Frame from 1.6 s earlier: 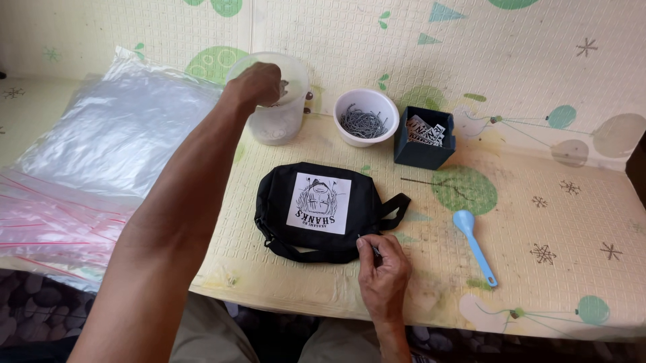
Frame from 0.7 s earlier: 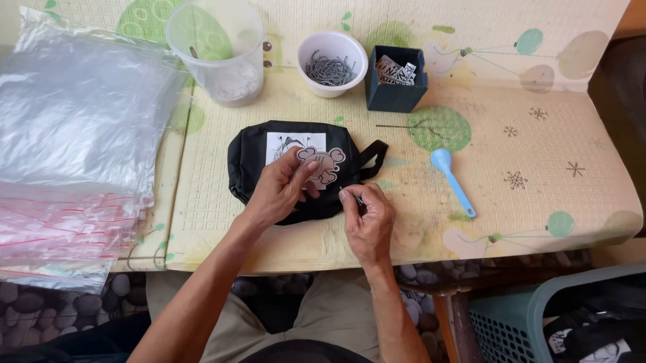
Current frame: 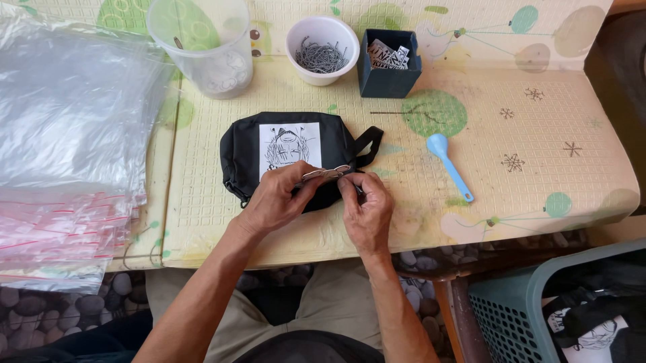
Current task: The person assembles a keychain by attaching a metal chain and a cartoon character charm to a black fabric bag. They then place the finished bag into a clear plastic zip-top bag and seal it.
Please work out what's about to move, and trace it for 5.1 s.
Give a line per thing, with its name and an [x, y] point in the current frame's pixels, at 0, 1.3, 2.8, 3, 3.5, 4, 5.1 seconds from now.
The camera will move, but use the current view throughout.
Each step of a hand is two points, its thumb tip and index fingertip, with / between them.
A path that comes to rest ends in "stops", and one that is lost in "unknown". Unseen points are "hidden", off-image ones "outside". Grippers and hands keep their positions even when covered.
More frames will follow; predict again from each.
cartoon skull-and-crossbones charm: [326, 173] [312, 170] [323, 187] [326, 184] [324, 192] [328, 193] [322, 164]
left hand: [318, 180]/[317, 183] [312, 178]/[313, 174] [321, 175]/[321, 171] [329, 172]/[330, 155] [327, 174]/[329, 163] [323, 178]/[326, 170] [329, 189]/[325, 191]
right hand: [344, 178]/[342, 183] [337, 174]/[335, 176] [337, 179]/[334, 178] [335, 177]/[333, 178] [337, 181]/[334, 178] [339, 175]/[334, 173] [330, 181]/[328, 183]

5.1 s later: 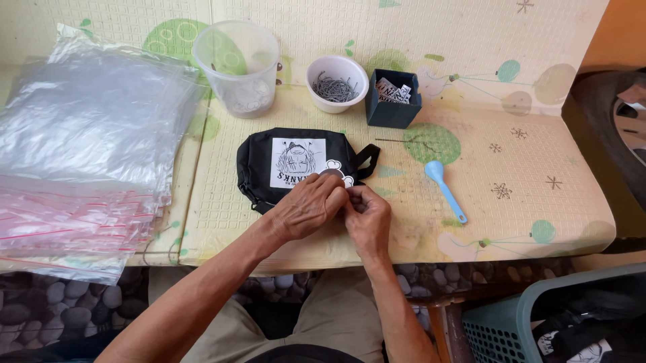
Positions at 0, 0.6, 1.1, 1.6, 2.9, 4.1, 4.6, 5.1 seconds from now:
cartoon skull-and-crossbones charm: [334, 176] [336, 194] [328, 194] stops
left hand: [339, 200]/[335, 201] [342, 209]/[348, 186] [338, 204]/[343, 194] [341, 204]/[343, 196] [335, 197]/[340, 194] stops
right hand: [341, 192]/[339, 193] [344, 195]/[346, 194] [344, 196]/[343, 195] [346, 198]/[344, 198] [347, 198]/[345, 191] [349, 191]/[349, 188] [347, 189]/[365, 187] [343, 186]/[362, 185]

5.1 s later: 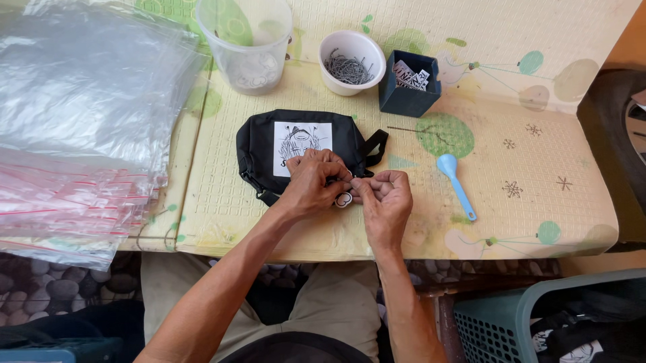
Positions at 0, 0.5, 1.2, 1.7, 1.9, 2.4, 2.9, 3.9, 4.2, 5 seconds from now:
right hand: [355, 177]/[376, 177] [358, 184]/[374, 178] [359, 185]/[370, 183] [361, 185]/[370, 181] [361, 186]/[370, 182] [360, 185]/[368, 179] [360, 184]/[369, 180] [356, 186]/[373, 183] [357, 188]/[366, 186] [356, 187]/[366, 183]

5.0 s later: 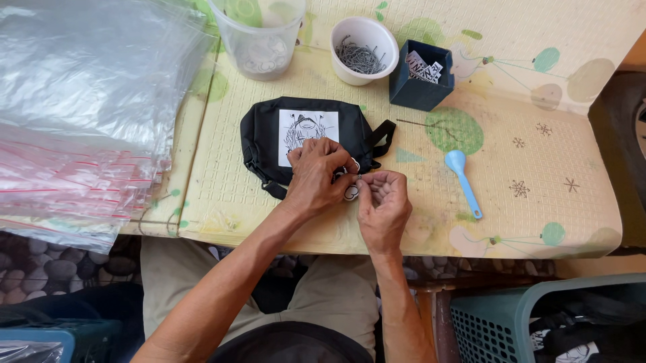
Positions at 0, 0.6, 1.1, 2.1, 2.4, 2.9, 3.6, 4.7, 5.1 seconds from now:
cartoon skull-and-crossbones charm: [343, 177] [344, 178] [342, 175] [344, 175] [343, 178] [347, 183] [342, 181] [350, 207] [354, 205]
short metal ball chain: [358, 178] [363, 181] [362, 179] [366, 180] [364, 182] [373, 184] [366, 188] [356, 191] hidden
left hand: [354, 181]/[352, 176] [354, 180]/[353, 174] [353, 198]/[351, 169] [354, 200]/[357, 151] [356, 201]/[356, 158] [361, 208]/[361, 159] [350, 203]/[354, 169] [358, 193]/[359, 185] [359, 201]/[357, 181]
right hand: [363, 179]/[374, 175] [373, 181]/[381, 177] [378, 181]/[381, 172] [383, 179]/[378, 180] [381, 180]/[377, 179] [388, 184]/[384, 186] [382, 189]/[377, 191] [368, 190]/[362, 192] [376, 178]/[371, 180]

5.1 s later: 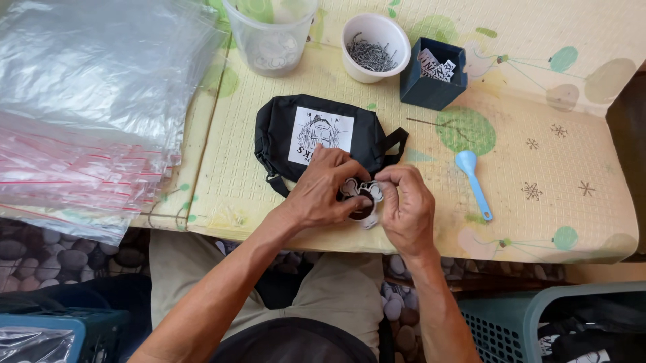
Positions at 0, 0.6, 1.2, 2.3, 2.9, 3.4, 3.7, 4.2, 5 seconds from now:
black fabric pouch with white print: [320, 144] [320, 143] [326, 138] [328, 137] [325, 137] [326, 137] [324, 139] [322, 142] [322, 159]
cartoon skull-and-crossbones charm: [361, 204] [344, 187] [352, 168] [342, 171] [347, 170] [347, 165] [351, 164] [350, 165] [351, 180]
left hand: [366, 200]/[365, 180] [350, 171]/[346, 135] [364, 161]/[373, 147] [360, 190]/[349, 152] [348, 192]/[359, 164] [350, 187]/[361, 170] [356, 188]/[363, 165] [352, 200]/[353, 173] [351, 203]/[356, 187]
right hand: [385, 177]/[379, 179] [362, 158]/[358, 163] [365, 159]/[366, 157] [385, 179]/[381, 179] [365, 161]/[362, 158] [380, 164]/[374, 160] [367, 169]/[367, 163] [366, 172]/[365, 165] [450, 89]/[450, 87]

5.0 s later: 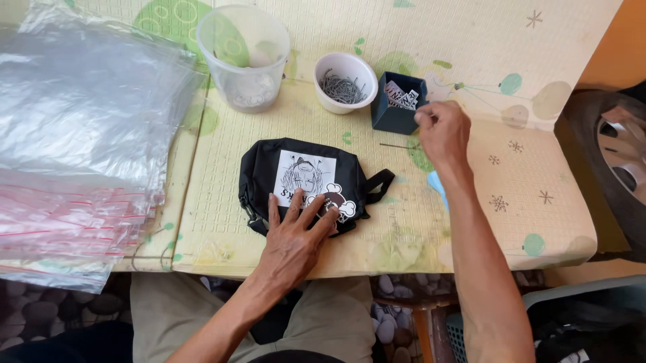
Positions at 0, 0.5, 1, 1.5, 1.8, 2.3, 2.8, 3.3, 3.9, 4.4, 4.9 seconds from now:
black fabric pouch with white print: [303, 187] [303, 187] [303, 187] [303, 187] [303, 187] [303, 187] [303, 187] [303, 187] [303, 187] [303, 187] [335, 201]
cartoon skull-and-crossbones charm: [333, 205] [333, 205] [333, 205] [333, 205] [333, 205] [333, 205] [333, 205] [333, 205] [333, 205] [333, 205] [365, 222]
small white NAWRI label: hidden hidden [410, 82] [342, 146] [301, 181] [299, 182] [299, 180] [299, 180] [299, 180] [299, 180] [333, 197]
clear plastic zip-top bag: [88, 139] [88, 139] [88, 139] [88, 139] [88, 139] [88, 139] [88, 139] [88, 139] [66, 137] [65, 133] [199, 178]
left hand: [333, 227]/[337, 212] [330, 228]/[334, 202] [328, 228]/[332, 204] [332, 230]/[329, 210] [332, 229]/[326, 210] [333, 228]/[323, 209] [335, 229]/[324, 209] [322, 234]/[311, 207] [76, 154]/[94, 152] [107, 126]/[92, 141] [212, 155]/[211, 159]
right hand: [416, 116]/[415, 114] [405, 103]/[405, 90] [420, 85]/[421, 88] [354, 155]/[357, 143] [318, 174]/[312, 173] [327, 187]/[305, 188] [333, 206]/[334, 186] [331, 209]/[331, 198] [331, 212]/[330, 198] [333, 215]/[333, 199] [361, 250]/[367, 219]

